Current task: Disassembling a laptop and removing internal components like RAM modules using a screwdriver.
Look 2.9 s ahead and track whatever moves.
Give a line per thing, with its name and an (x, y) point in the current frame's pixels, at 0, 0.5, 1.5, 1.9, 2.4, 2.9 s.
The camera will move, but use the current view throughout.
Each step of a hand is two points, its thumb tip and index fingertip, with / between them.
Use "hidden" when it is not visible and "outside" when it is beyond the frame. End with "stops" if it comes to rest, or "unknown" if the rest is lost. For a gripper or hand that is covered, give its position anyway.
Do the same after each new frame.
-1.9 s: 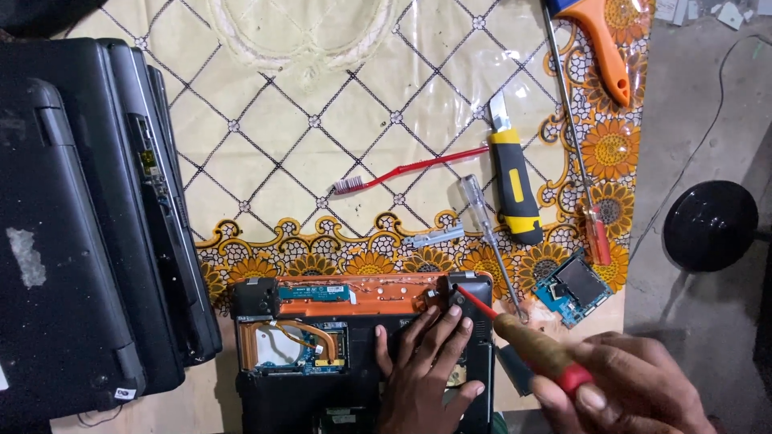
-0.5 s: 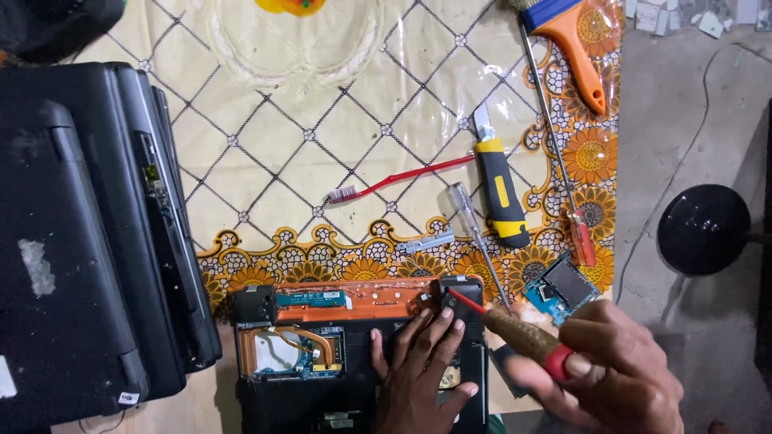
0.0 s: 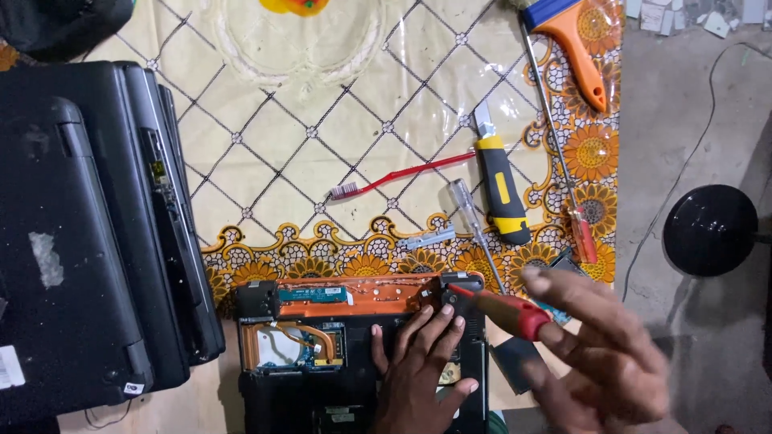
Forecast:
red screwdriver with brown grip: (497, 310) (497, 320) (503, 343) (502, 356) (514, 339) (514, 341)
left hand: (473, 387)/(461, 325) (474, 390)/(462, 325) (473, 392)/(463, 323) (475, 358)/(457, 315) (444, 328)/(431, 298) (441, 329)/(427, 308)
right hand: (520, 357)/(538, 329) (521, 362)/(542, 368) (491, 373)/(558, 374) (485, 390)/(546, 406) (507, 375)/(567, 371) (508, 386)/(579, 376)

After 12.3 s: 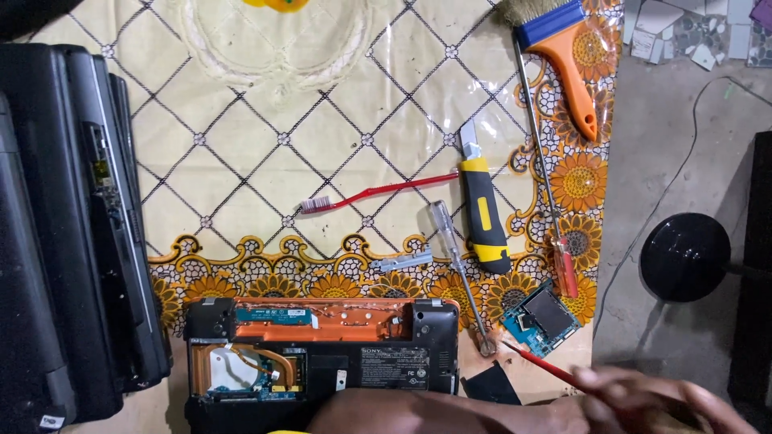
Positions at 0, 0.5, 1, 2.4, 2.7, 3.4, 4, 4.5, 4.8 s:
red screwdriver with brown grip: (615, 398) outside outside (517, 348) (519, 336) (513, 397) stops
black laptop with exposed internals: (322, 398) (322, 398) (322, 398) (322, 398) (322, 398) (322, 398) (322, 398) (332, 374) (332, 392)
right hand: (630, 410)/(661, 379) outside outside (516, 360)/(535, 323) (513, 344)/(535, 318) outside (465, 395)/(454, 380) (480, 301)/(484, 293) (453, 410)/(466, 393)

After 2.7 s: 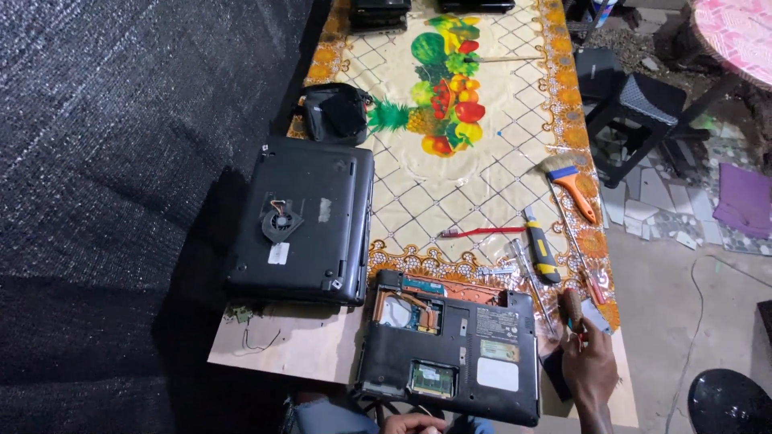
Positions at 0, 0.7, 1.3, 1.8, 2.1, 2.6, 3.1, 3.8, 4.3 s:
black laptop with exposed internals: (450, 344) (450, 344) (450, 344) (448, 341) (451, 345) (450, 346) (449, 378) (448, 371) (447, 365)
right hand: (570, 337)/(582, 318) (485, 413)/(486, 383) (545, 340)/(536, 331) (543, 308)/(545, 307) (537, 352)/(543, 354) (514, 378)/(537, 386) (513, 403)/(537, 412) (520, 397)/(536, 407) (523, 385)/(536, 398)

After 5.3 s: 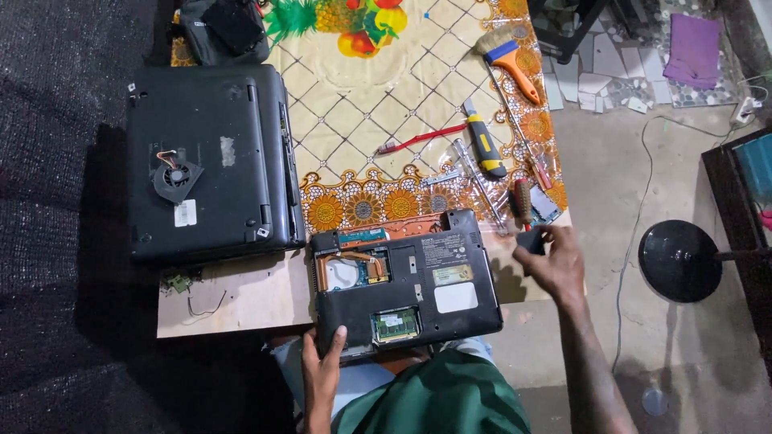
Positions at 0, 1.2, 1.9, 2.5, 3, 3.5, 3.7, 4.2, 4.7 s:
small black rectangular cover plate: (531, 242) (546, 234) (566, 247) (411, 351) (374, 310) (375, 221) (392, 217) (391, 219) (354, 255)
small teal circuit board with metal slot: (543, 205) (545, 207) (574, 212) (387, 319) (371, 304) (372, 213) (390, 211) (389, 213) (354, 248)
left hand: (341, 328)/(330, 327) (344, 330)/(331, 326) (342, 332)/(324, 326) (393, 340)/(375, 304) (365, 319)/(354, 296) (362, 343)/(332, 316) (369, 351)/(330, 316) (365, 344)/(335, 319) (362, 346)/(326, 314)
right hand: (515, 249)/(538, 227) (526, 225)/(559, 201) (562, 214)/(571, 204) (386, 311)/(383, 289) (390, 300)/(383, 286) (394, 219)/(381, 197) (408, 209)/(392, 192) (408, 210)/(394, 197) (368, 246)/(353, 233)

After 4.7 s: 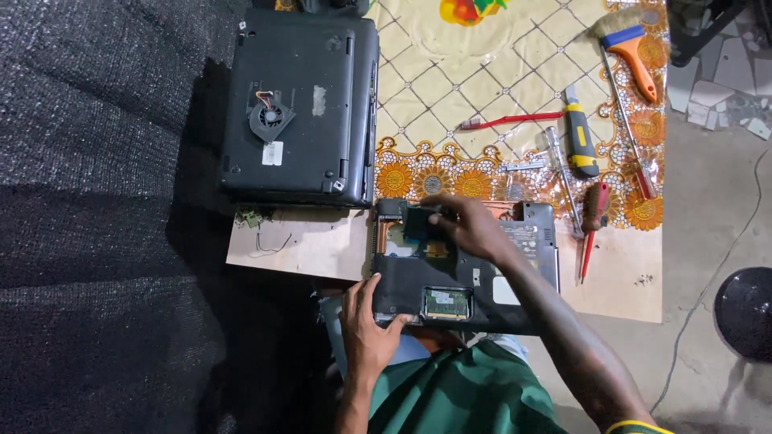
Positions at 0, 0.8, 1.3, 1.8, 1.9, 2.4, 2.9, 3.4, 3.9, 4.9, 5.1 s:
small black rectangular cover plate: (422, 224) (405, 242) (410, 224) (361, 291) (355, 293) (243, 266) (228, 245) (263, 226) stops
small teal circuit board with metal slot: (420, 219) (404, 231) (414, 218) (361, 284) (355, 291) (244, 273) (228, 251) (257, 233) (256, 236) (260, 241) (260, 241)
left hand: (407, 315)/(379, 276) (405, 315)/(381, 279) (407, 317)/(380, 278) (360, 291)/(353, 273) (353, 290)/(344, 275) (237, 271)/(222, 267) (223, 247)/(211, 241) (260, 222)/(246, 217) (262, 228)/(245, 220) (365, 252)/(367, 249) (438, 303)/(430, 295)
right hand: (435, 220)/(422, 204) (410, 248)/(416, 220) (422, 226)/(429, 216) (368, 285)/(370, 272) (364, 289)/(363, 272) (428, 310)/(426, 305) (457, 316)/(454, 311) (460, 315)/(459, 313) (473, 315)/(471, 305) (475, 307)/(471, 299) (454, 316)/(446, 300)

